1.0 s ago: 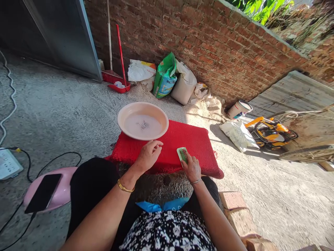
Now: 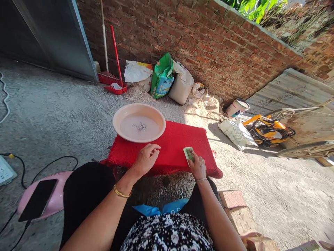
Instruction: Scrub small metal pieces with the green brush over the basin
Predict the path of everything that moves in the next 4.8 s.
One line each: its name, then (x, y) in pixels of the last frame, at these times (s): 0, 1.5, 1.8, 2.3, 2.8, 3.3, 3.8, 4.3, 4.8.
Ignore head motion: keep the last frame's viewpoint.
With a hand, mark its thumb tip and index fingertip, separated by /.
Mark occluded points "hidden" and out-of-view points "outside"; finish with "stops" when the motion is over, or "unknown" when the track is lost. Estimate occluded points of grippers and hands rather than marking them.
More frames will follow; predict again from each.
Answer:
green scrub brush: (189, 156) (203, 153) (156, 154) (205, 146) (160, 158) (182, 133) (192, 139) (167, 134) (201, 131)
left hand: (157, 151)/(160, 150) (152, 147)/(156, 146) (153, 147)/(156, 146) (155, 150)/(158, 149) (156, 153)/(160, 152) (159, 156)/(162, 155) (160, 160)/(164, 159) (160, 161)/(163, 161) (162, 163)/(165, 164)
right hand: (190, 159)/(193, 153) (200, 154)/(205, 150) (159, 157)/(159, 149) (204, 148)/(208, 145) (162, 160)/(160, 151) (183, 136)/(185, 131) (192, 143)/(193, 137) (168, 137)/(167, 131) (200, 133)/(204, 131)

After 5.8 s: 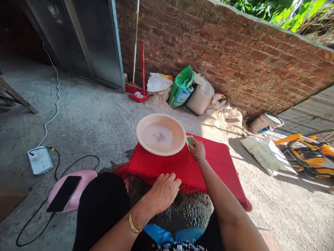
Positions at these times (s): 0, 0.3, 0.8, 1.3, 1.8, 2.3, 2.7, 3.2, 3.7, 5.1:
green scrub brush: (191, 142) (183, 153) (169, 166) (157, 167) (150, 165) (185, 165) (160, 166) (176, 159) (199, 164) (185, 168)
left hand: (177, 188)/(177, 188) (181, 196)/(181, 196) (183, 201)/(184, 198) (186, 209)/(186, 208) (187, 211)/(187, 210) (188, 209)/(187, 209) (186, 204)/(187, 202) (184, 204)/(184, 205) (185, 206)/(185, 207) (164, 181)/(164, 175)
right hand: (190, 145)/(193, 141) (181, 154)/(183, 149) (170, 171)/(171, 164) (158, 174)/(158, 165) (152, 174)/(152, 164) (184, 170)/(186, 163) (166, 172)/(164, 164) (175, 157)/(180, 153) (197, 166)/(202, 163) (185, 174)/(188, 168)

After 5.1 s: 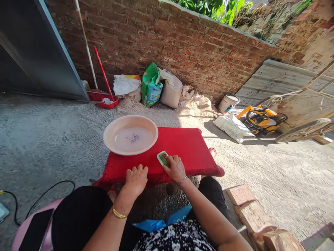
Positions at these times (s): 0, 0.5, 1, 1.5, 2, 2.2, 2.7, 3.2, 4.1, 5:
green scrub brush: (164, 160) (188, 157) (208, 156) (201, 151) (170, 147) (185, 144) (209, 148) (171, 148) (201, 140) (160, 140)
right hand: (165, 165)/(167, 159) (188, 161)/(190, 157) (208, 159)/(212, 156) (200, 155)/(203, 151) (172, 152)/(173, 147) (187, 147)/(188, 144) (211, 150)/(213, 150) (175, 153)/(176, 150) (201, 142)/(204, 141) (161, 141)/(160, 137)

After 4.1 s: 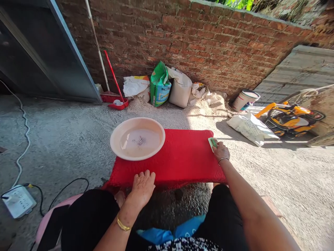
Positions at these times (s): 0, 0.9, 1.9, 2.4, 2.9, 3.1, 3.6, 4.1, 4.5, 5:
green scrub brush: (213, 144) (168, 143) (213, 140) (222, 160) (201, 166) (180, 170) (222, 172) (139, 177) (176, 161) (230, 168)
left hand: (152, 185)/(153, 177) (149, 188)/(152, 179) (152, 185)/(152, 180) (151, 184)/(153, 177) (153, 184)/(155, 177) (154, 183)/(155, 175) (146, 178)/(147, 171) (127, 167)/(130, 165) (136, 166)/(139, 164) (141, 167)/(144, 165)
right hand: (213, 146)/(217, 145) (168, 145)/(167, 139) (211, 141)/(216, 139) (221, 161)/(226, 159) (202, 170)/(204, 165) (183, 177)/(184, 170) (219, 175)/(223, 170) (142, 186)/(141, 177) (178, 165)/(179, 158) (227, 168)/(232, 166)

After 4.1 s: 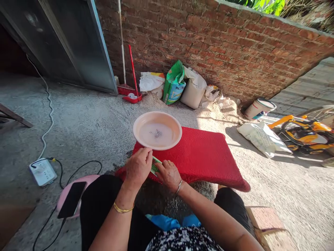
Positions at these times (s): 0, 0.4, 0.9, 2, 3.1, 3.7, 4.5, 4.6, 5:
green scrub brush: (156, 165) (189, 156) (241, 171) (226, 153) (158, 162) (148, 157) (203, 162) (183, 162) (157, 161)
left hand: (150, 153)/(152, 152) (158, 153)/(160, 153) (162, 155)/(164, 154) (164, 157)/(165, 157) (125, 144)/(128, 143) (129, 145)/(131, 144) (139, 144)/(141, 142) stops
right hand: (158, 173)/(157, 166) (191, 161)/(192, 154) (238, 171)/(243, 170) (225, 155)/(229, 151) (160, 167)/(160, 160) (152, 163)/(150, 155) (203, 165)/(205, 160) (186, 167)/(187, 160) (161, 168)/(160, 159)

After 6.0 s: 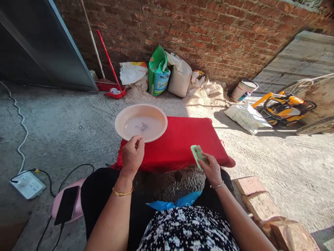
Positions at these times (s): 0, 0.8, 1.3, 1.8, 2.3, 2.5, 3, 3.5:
green scrub brush: (199, 156) (160, 161) (203, 160) (238, 162) (184, 163) (178, 169) (172, 163) (187, 163)
left hand: (143, 140)/(144, 138) (136, 143)/(137, 140) (143, 141)/(144, 139) (150, 142)/(151, 140) (175, 156)/(174, 148) (175, 160)/(176, 156) (171, 157)/(170, 154) (175, 158)/(171, 149)
right hand: (200, 159)/(202, 154) (166, 171)/(162, 159) (204, 165)/(206, 157) (234, 162)/(241, 161) (189, 161)/(179, 162) (181, 166)/(171, 164) (180, 169)/(183, 157) (184, 170)/(187, 158)

